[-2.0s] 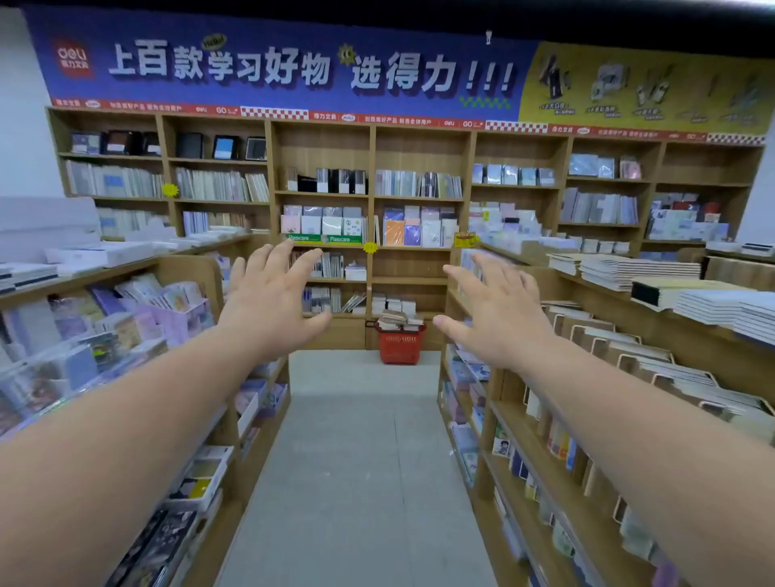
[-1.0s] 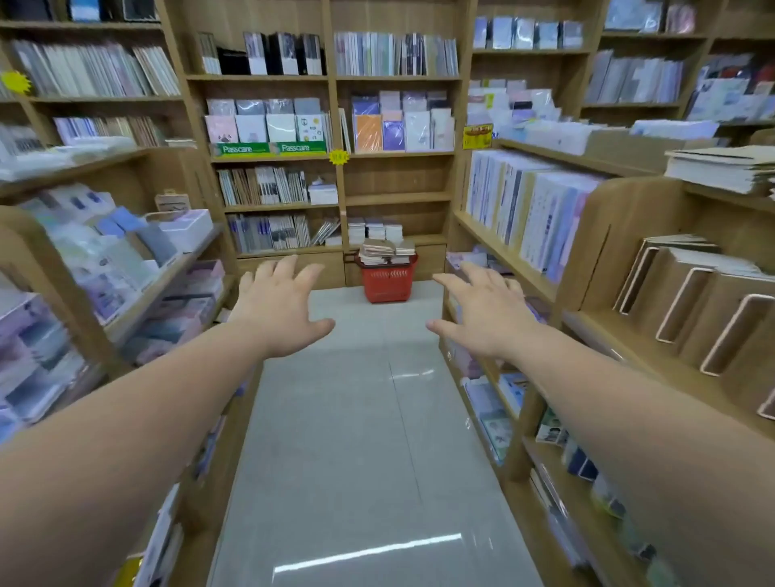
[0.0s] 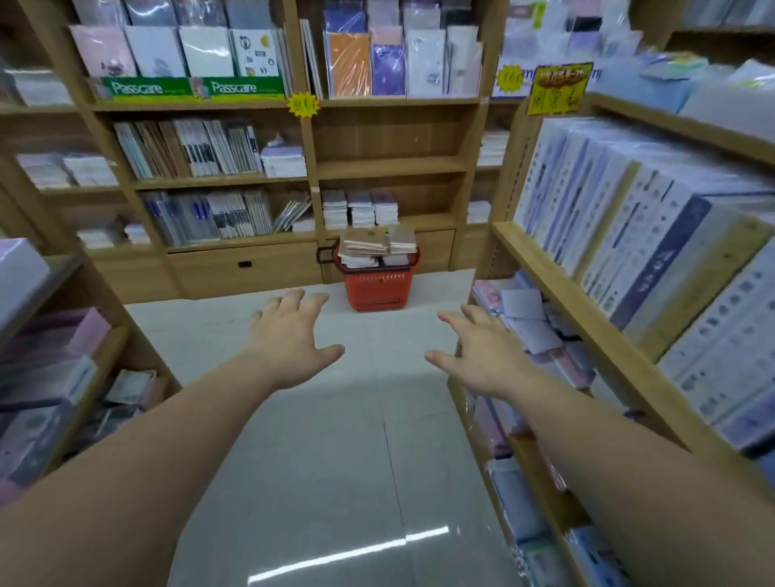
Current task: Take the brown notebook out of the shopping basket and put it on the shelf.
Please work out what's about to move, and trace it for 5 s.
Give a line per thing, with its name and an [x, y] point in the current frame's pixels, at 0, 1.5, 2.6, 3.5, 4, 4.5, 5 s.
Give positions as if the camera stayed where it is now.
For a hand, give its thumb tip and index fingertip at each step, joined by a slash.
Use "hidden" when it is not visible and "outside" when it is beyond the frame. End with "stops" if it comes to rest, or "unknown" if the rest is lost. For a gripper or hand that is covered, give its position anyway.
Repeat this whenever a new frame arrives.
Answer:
left hand: [343, 344]/[323, 291] [367, 195]/[357, 191] [372, 219]/[355, 226] [368, 237]/[352, 241] [369, 237]/[353, 239] [367, 238]/[354, 237] [369, 239]/[355, 245]
right hand: [425, 349]/[441, 310] [393, 191]/[395, 191] [375, 211]/[368, 213] [364, 234]/[353, 226] stops

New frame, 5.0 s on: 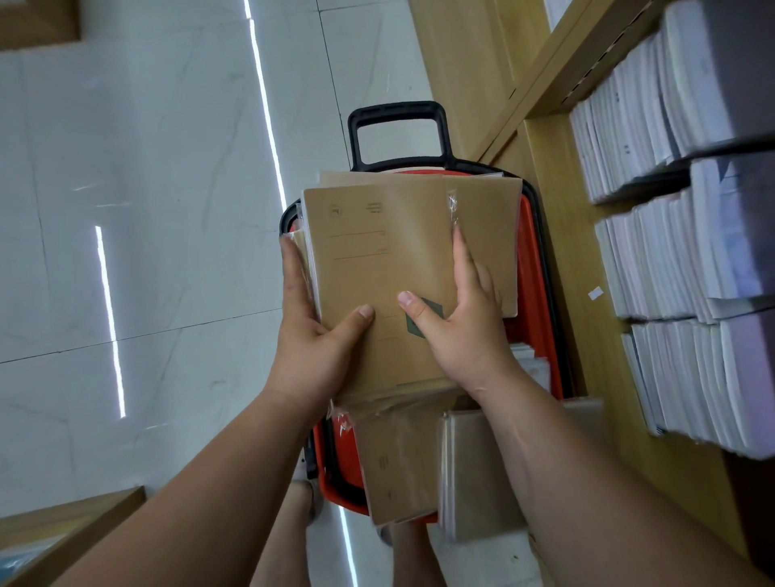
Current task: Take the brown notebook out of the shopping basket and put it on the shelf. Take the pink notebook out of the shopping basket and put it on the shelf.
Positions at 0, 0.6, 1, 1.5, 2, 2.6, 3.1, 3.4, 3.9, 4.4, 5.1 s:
stack of brown notebooks with green hexagon: [385, 290] [365, 251] [356, 294] outside outside [712, 534] [711, 547] [737, 528] [747, 508] [748, 495] [730, 485]
left hand: [367, 306]/[285, 233] [330, 257]/[253, 141] [271, 273]/outside outside/[629, 515] outside [720, 545]/[763, 477] [614, 549]/[705, 535] [648, 512]/[732, 501] [647, 515]/[702, 509] [659, 527]/[718, 517] [536, 537]/[558, 524]
right hand: [404, 291]/[463, 221] [386, 255]/[447, 179] [399, 287]/[515, 163] outside outside [761, 586]/outside outside [685, 564]/[774, 575] [738, 570]/[770, 542] [756, 557]/[761, 525] outside/[611, 578]

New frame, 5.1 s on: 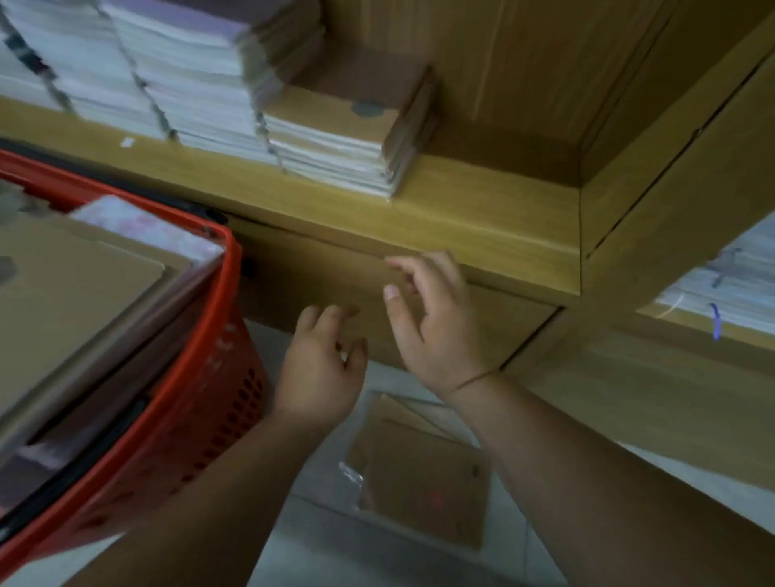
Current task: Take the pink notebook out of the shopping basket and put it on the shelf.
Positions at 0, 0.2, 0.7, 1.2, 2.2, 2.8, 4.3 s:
plain brown wrapped notebooks: [421, 474] [421, 474] [418, 474] [409, 485] [358, 436] [342, 408] [358, 80]
left hand: [359, 343]/[354, 308] [374, 414]/[360, 369] [407, 508]/[369, 445] [391, 488]/[367, 435] [353, 453]/[321, 403] [304, 435]/[306, 352] [352, 191]/[299, 121]
right hand: [392, 283]/[389, 262] [403, 386]/[405, 364] [417, 481]/[403, 404] [413, 472]/[415, 405] [372, 424]/[368, 405] [359, 400]/[398, 354] [373, 98]/[391, 91]

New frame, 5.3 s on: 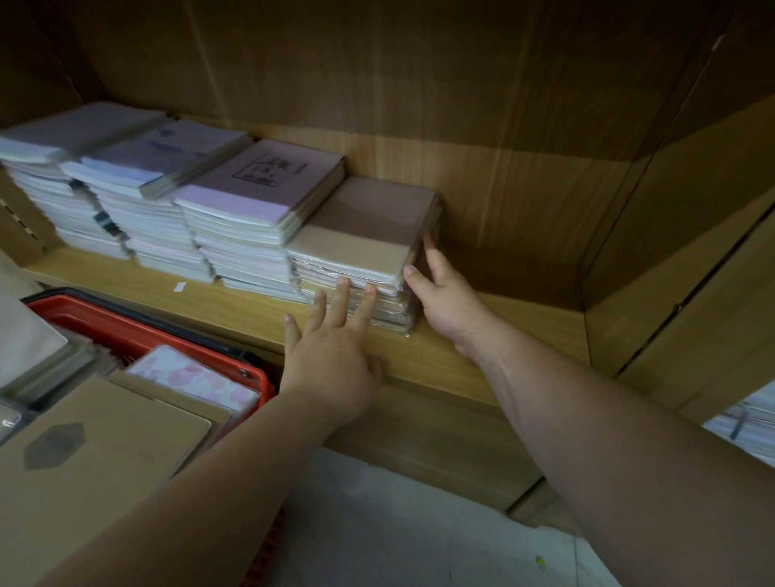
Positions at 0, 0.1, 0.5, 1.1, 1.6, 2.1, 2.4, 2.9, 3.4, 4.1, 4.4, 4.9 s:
plain brown wrapped notebooks: [366, 232] [366, 233] [367, 228] [358, 273] stops
brown notebook with grey hexagon: [85, 478] [85, 478] [85, 478] [85, 478] [55, 523] [64, 466] [29, 423] outside outside [314, 250] [393, 217] [362, 202]
brown Truenes notebook: outside outside outside outside outside outside outside [78, 422] [178, 430] [364, 357] [386, 268] [358, 248]
left hand: [382, 350]/[370, 276] [375, 342]/[367, 267] [365, 351]/[384, 267] [33, 480]/[3, 407] [2, 548]/[30, 453] [29, 475]/[36, 368] outside outside outside [249, 253]/[188, 161] [334, 265]/[329, 213] [331, 255]/[313, 223]
right hand: [406, 265]/[423, 232] [407, 258]/[414, 237] [394, 250]/[403, 241] [127, 436]/[148, 374] [41, 504]/[108, 379] [109, 366]/[83, 319] [83, 347]/[149, 273] outside outside [370, 245]/[400, 189] [429, 226]/[429, 213] [392, 210]/[382, 243]

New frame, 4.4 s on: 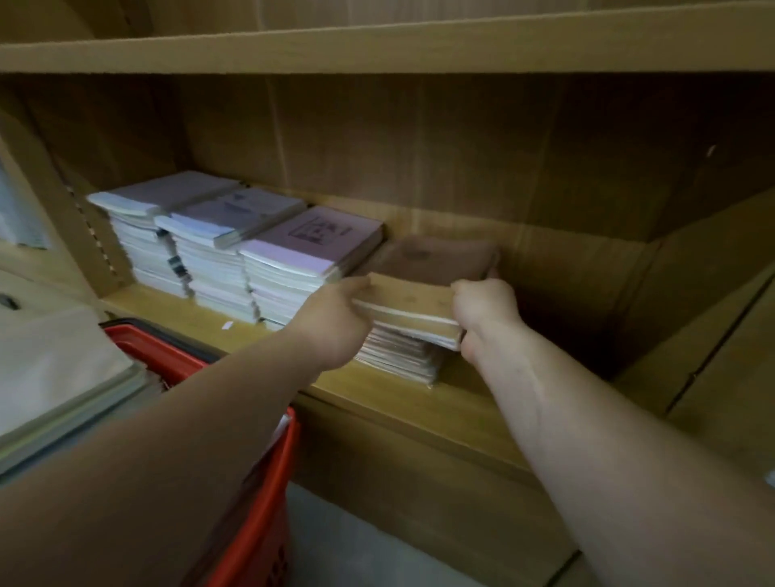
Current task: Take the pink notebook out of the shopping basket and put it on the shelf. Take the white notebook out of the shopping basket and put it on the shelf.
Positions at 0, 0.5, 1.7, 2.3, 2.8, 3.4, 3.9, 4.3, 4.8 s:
brown notebook with grey hexagon: [424, 276] [397, 262] stops
brown Truenes notebook: [412, 324] [387, 304] [386, 302] [377, 293] hidden hidden hidden hidden hidden
stack of pink floral notebooks: [214, 419] [214, 419] [214, 419] [214, 419] [214, 419] [137, 474] [130, 486] [96, 502] [84, 507]
left hand: [370, 314]/[369, 269] [366, 305]/[353, 277] [392, 363]/[386, 303] [359, 352]/[332, 289] [263, 413]/[265, 348] [113, 492]/[136, 419] [95, 506]/[124, 412] [53, 542]/[107, 426] [55, 528]/[93, 428]
right hand: [456, 286]/[457, 275] [424, 270]/[413, 298] [444, 315]/[453, 302] [422, 334]/[435, 312] [343, 381]/[371, 337] [155, 489]/[246, 437] [142, 490]/[267, 449] [112, 497]/[234, 419] [98, 504]/[205, 423]

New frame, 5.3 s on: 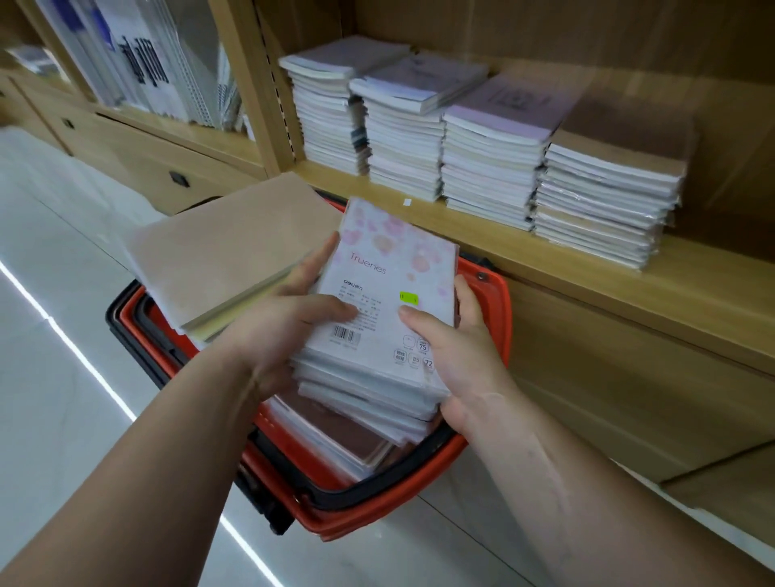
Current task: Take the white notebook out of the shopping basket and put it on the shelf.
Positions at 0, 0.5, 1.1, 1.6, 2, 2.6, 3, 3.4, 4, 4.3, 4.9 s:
stack of pink floral notebooks: [381, 305] [495, 190] [700, 289] [680, 295] [676, 280] [691, 259] [696, 237] [690, 220] [721, 234] stops
white notebook with pink sticker: hidden [393, 347] [393, 347] [393, 347] [393, 347] [393, 347] [393, 347] [393, 347] [393, 347] [399, 371] [389, 367]
left hand: [354, 315]/[355, 235] [537, 213]/[527, 22] outside [742, 275]/[714, 229] [724, 270]/[699, 232] [753, 285]/[680, 244] [769, 257]/[677, 219] outside/[676, 208] [420, 315]/[414, 276] [399, 359]/[373, 316] [367, 360]/[364, 297]
right hand: [397, 313]/[435, 268] [586, 207]/[681, 102] outside outside outside outside outside outside [510, 332]/[510, 281] [389, 308]/[431, 297] [406, 342]/[438, 317]

